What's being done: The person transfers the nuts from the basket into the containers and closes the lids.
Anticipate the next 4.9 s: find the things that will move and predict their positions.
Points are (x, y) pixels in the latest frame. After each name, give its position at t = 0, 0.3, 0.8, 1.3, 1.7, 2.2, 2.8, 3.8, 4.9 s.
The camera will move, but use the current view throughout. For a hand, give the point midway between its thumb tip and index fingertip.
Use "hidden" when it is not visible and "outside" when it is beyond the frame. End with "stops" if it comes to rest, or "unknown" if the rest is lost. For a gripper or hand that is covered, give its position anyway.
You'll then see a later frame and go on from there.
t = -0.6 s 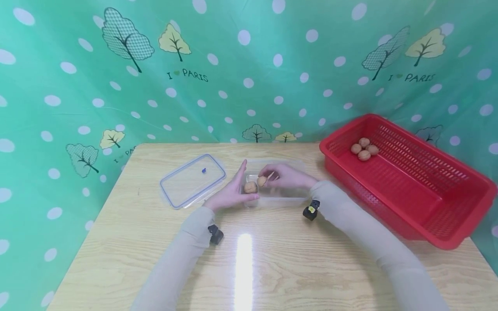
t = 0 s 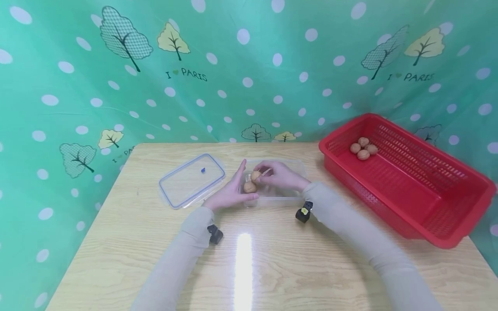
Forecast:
right hand: (252, 177) (253, 176) (252, 179) (252, 179) (255, 181) (263, 182) (284, 176) (326, 152) (352, 148)

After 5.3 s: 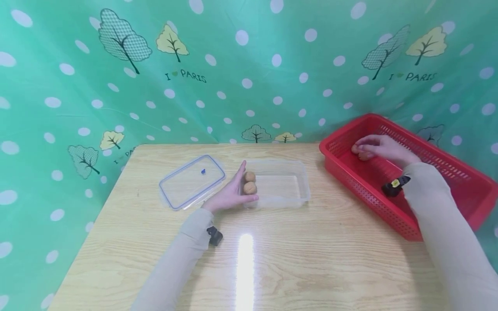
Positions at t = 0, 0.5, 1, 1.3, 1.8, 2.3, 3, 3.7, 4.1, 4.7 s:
brown walnut: (364, 156) (364, 156) (358, 158) (355, 160) (353, 161) (364, 151) (362, 141) (355, 143) (341, 146) (320, 162)
right hand: (357, 149) (362, 149) (359, 157) (357, 158) (355, 160) (366, 150) (365, 140) (358, 142) (344, 146) (320, 161)

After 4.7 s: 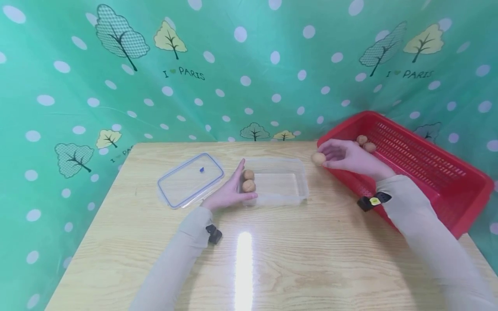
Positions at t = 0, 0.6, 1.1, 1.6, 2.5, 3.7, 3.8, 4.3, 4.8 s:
brown walnut: (319, 159) (291, 175) (276, 185) (267, 190) (263, 198) stops
right hand: (319, 158) (292, 176) (277, 185) (266, 191) (263, 196) (266, 190) (267, 189) (280, 183) (305, 169)

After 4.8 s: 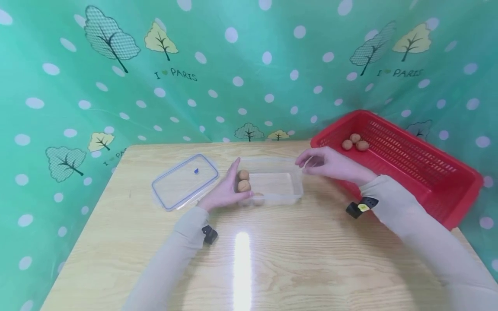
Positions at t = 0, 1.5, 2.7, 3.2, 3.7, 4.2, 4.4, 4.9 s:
brown walnut: (362, 146) hidden (361, 146) (357, 152) (357, 156) (356, 156) (358, 152) (360, 145)
right hand: (298, 168) (344, 146) (363, 145) (357, 151) (354, 154) (354, 154) (356, 150) (359, 143)

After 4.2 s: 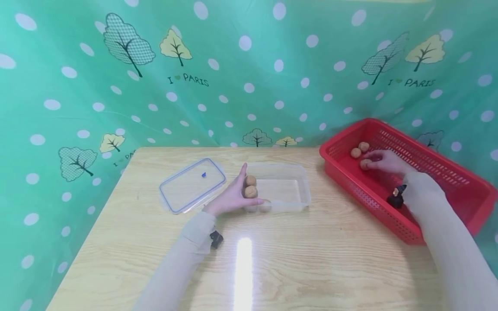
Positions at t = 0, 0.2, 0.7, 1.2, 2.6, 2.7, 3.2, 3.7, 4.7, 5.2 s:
brown walnut: (366, 164) (367, 160) (370, 153) (359, 146) (295, 178) (289, 180) (273, 188) (265, 192) stops
right hand: (363, 162) (365, 158) (369, 151) (358, 145) (291, 178) (287, 180) (268, 188) (261, 191) (263, 189) (280, 181)

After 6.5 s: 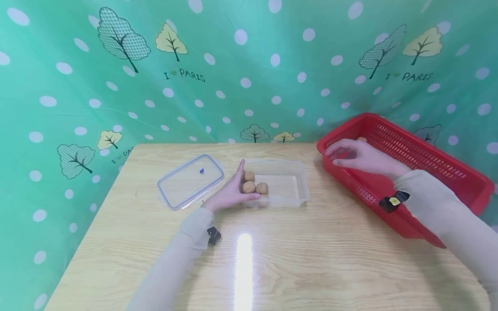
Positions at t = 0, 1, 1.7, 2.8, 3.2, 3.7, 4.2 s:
right hand: (330, 159) (348, 147) (352, 148) (351, 156) (352, 154) (354, 146) (345, 139)

